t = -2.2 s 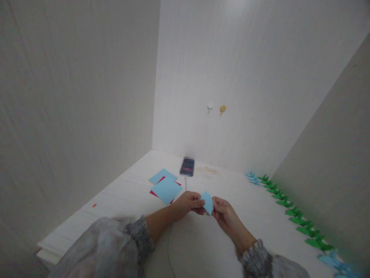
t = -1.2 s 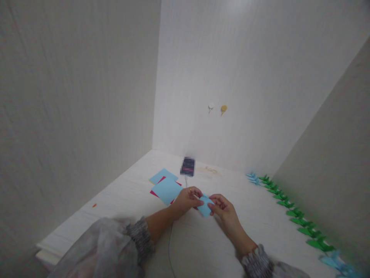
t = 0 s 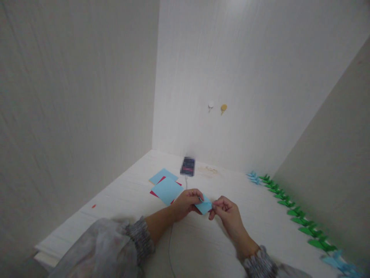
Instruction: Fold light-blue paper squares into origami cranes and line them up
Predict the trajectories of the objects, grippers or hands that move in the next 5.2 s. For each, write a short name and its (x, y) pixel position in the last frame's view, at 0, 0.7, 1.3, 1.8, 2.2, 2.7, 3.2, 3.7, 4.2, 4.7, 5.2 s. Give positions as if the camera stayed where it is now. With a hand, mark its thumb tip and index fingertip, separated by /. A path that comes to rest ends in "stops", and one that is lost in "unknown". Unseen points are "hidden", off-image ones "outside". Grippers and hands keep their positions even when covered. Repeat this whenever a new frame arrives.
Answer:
folded light-blue paper: (204, 205) (206, 208) (203, 212) (202, 209) (202, 211) stops
left hand: (203, 200)/(203, 200) (201, 200)/(203, 199) (207, 209)/(203, 200) (207, 207)/(202, 199) (206, 209)/(204, 202) (206, 210)/(204, 203) (206, 208)/(204, 201) (204, 208)/(205, 203) (206, 217)/(205, 200) (206, 212)/(206, 200) (206, 210)/(203, 197)
right hand: (212, 205)/(214, 207) (217, 206)/(215, 206) (212, 210)/(210, 207) (211, 202)/(209, 207) (209, 207)/(206, 210) (208, 209)/(208, 217) (211, 209)/(208, 214) (208, 210)/(207, 217) (208, 210)/(207, 215) (208, 210)/(209, 215) (209, 211)/(211, 217)

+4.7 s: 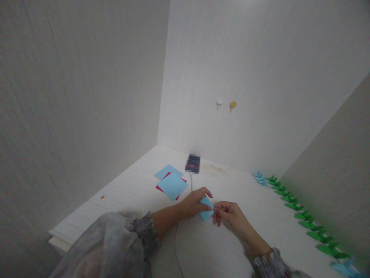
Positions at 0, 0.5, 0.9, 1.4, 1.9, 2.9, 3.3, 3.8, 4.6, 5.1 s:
folded light-blue paper: (206, 209) (207, 211) (209, 214) (205, 215) (207, 216) (210, 215) (210, 205) (210, 204) (209, 198) (211, 201)
left hand: (211, 210)/(211, 198) (211, 209)/(208, 196) (209, 211)/(209, 198) (211, 215)/(208, 196) (209, 215)/(208, 198) (210, 211)/(208, 195) (212, 207)/(209, 194) (210, 196)/(208, 198) (207, 189)/(203, 193) (210, 196)/(203, 197)
right hand: (213, 209)/(213, 214) (215, 210)/(215, 215) (216, 211)/(216, 218) (211, 211)/(213, 217) (217, 213)/(217, 219) (217, 211)/(219, 217) (212, 204)/(213, 206) (212, 205)/(213, 210) (213, 201)/(218, 197) (216, 201)/(218, 197)

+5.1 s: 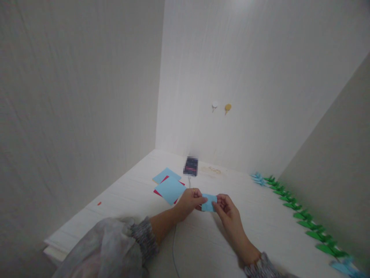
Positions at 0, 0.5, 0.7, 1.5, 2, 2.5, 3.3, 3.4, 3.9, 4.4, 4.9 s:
left hand: (208, 199)/(202, 200) (208, 198)/(202, 199) (208, 198)/(202, 198) (209, 199)/(204, 200) (208, 195)/(210, 201) (208, 196)/(209, 200) (209, 198)/(209, 201) (209, 198)/(208, 200) (207, 196)/(208, 199) (210, 203)/(209, 204) (210, 202)/(209, 204)
right hand: (214, 203)/(216, 199) (215, 204)/(217, 196) (215, 203)/(217, 195) (214, 206)/(208, 196) (215, 206)/(210, 200) (217, 204)/(214, 204) (218, 205)/(213, 205) (217, 204)/(212, 203) (214, 200)/(211, 199) (213, 202)/(212, 204) (214, 201)/(213, 202)

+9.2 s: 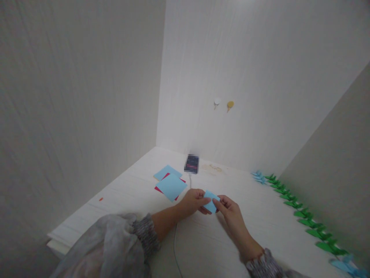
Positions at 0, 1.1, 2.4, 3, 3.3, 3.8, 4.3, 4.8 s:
left hand: (212, 199)/(211, 202) (213, 208)/(212, 210) (209, 201)/(205, 190) (208, 203)/(205, 193) (209, 203)/(205, 194) (209, 202)/(205, 199) (209, 202)/(206, 197) (208, 197)/(208, 196)
right hand: (214, 199)/(214, 203) (215, 201)/(215, 198) (214, 200)/(217, 192) (212, 203)/(214, 197) stops

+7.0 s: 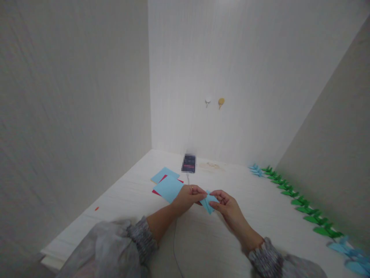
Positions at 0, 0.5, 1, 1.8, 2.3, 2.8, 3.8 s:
left hand: (207, 195)/(207, 195) (208, 198)/(206, 196) (210, 205)/(204, 191) (213, 213)/(207, 192) (209, 197)/(206, 195) stops

